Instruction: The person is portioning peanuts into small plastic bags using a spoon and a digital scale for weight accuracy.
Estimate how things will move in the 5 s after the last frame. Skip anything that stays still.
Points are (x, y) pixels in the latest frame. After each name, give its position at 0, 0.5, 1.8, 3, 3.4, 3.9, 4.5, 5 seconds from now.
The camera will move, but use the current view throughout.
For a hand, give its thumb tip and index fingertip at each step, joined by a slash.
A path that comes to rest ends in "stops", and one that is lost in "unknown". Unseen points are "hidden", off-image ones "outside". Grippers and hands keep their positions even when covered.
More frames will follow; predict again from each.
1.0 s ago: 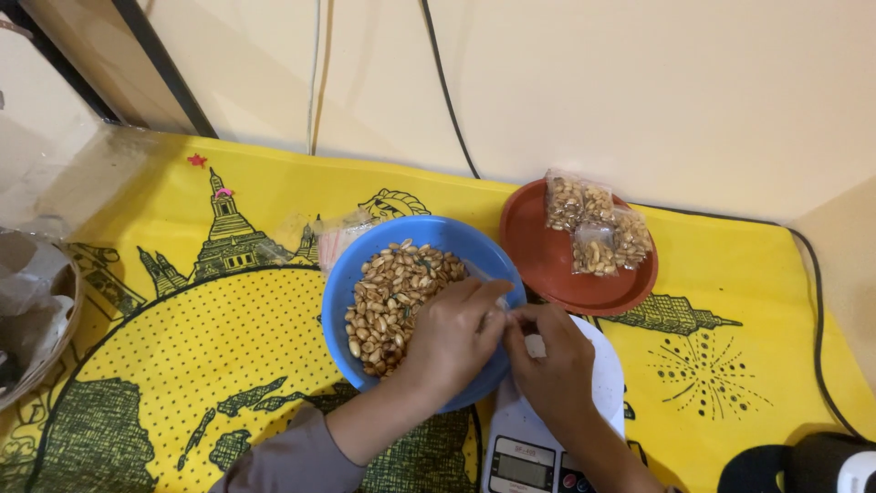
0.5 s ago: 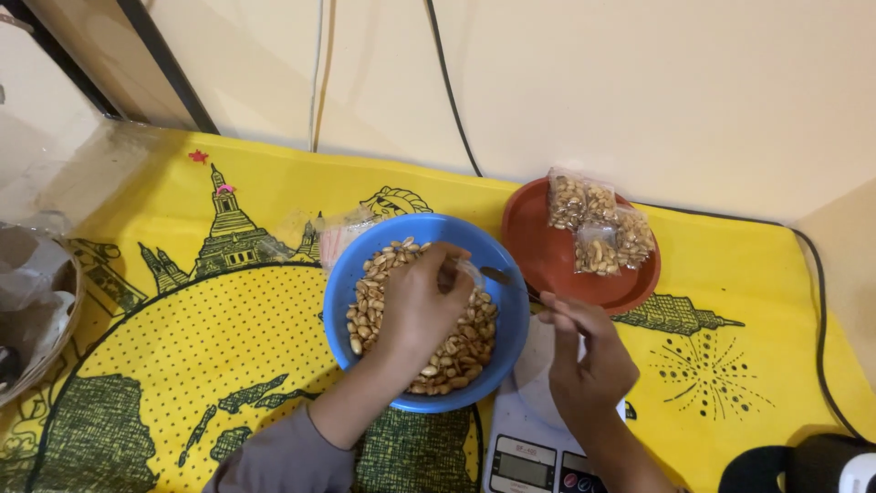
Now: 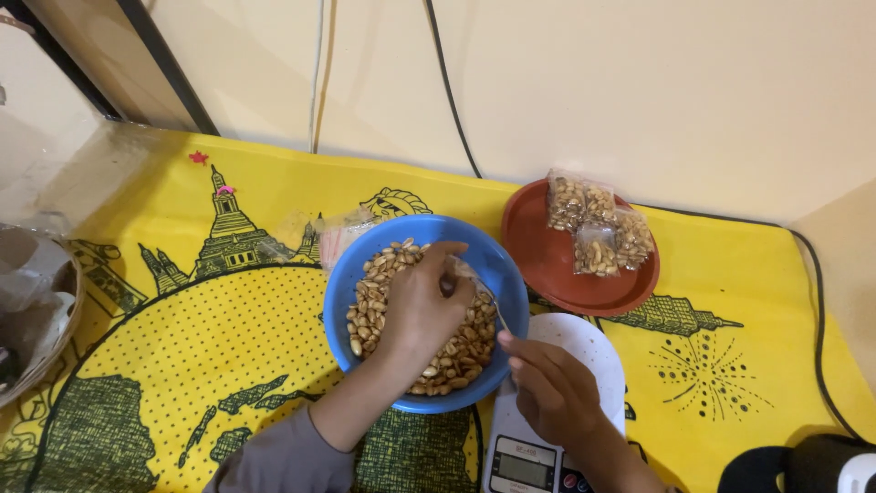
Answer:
metal spoon: (498, 315) (513, 297) (537, 298) (525, 301) (524, 297) (528, 291) (486, 301) (473, 328)
small clear plastic bag: (461, 274) (467, 283) (496, 301) (492, 310) (491, 306) (476, 290) (428, 284) (419, 293)
left hand: (463, 279)/(466, 245) (480, 292)/(484, 258) (510, 320)/(515, 275) (509, 335)/(516, 327) (503, 331)/(515, 282) (502, 301)/(506, 275) (456, 285)/(454, 253) (434, 301)/(435, 263)
right hand: (519, 379)/(515, 363) (556, 333)/(547, 320) (575, 298)/(562, 295) (558, 290)/(547, 285) (567, 286)/(556, 281) (583, 286)/(572, 280) (518, 294)/(513, 287) (495, 320)/(483, 304)

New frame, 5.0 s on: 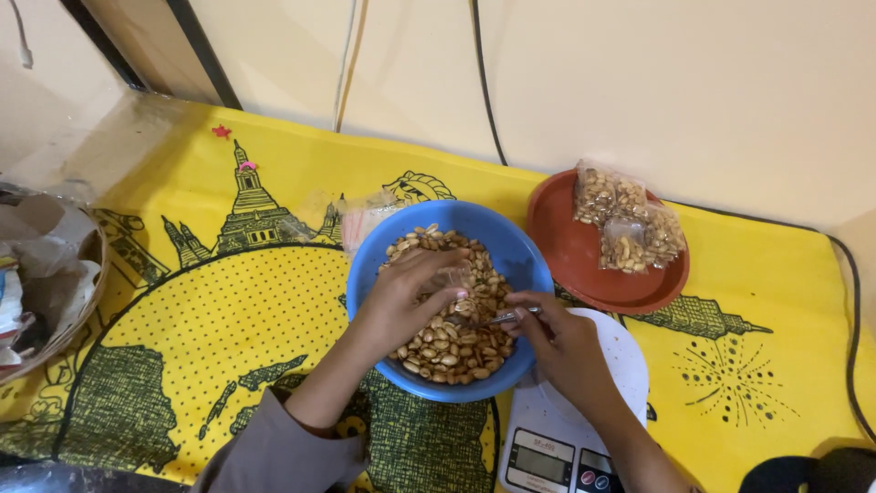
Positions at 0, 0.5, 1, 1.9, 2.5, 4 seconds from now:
metal spoon: (498, 319) (517, 307) (545, 290) (528, 278) (494, 310) (533, 304)
small clear plastic bag: (446, 281) (447, 280) (454, 284) (449, 276) (430, 267) (438, 277)
left hand: (461, 290)/(464, 252) (461, 291)/(463, 249) (462, 301)/(465, 259) (461, 291)/(462, 247) (431, 259)/(429, 217) (422, 244)/(449, 240)
right hand: (521, 312)/(508, 296) (558, 293)/(552, 273) (601, 286)/(602, 263) (594, 302)/(583, 293) (523, 306)/(515, 302) (595, 294)/(582, 283)

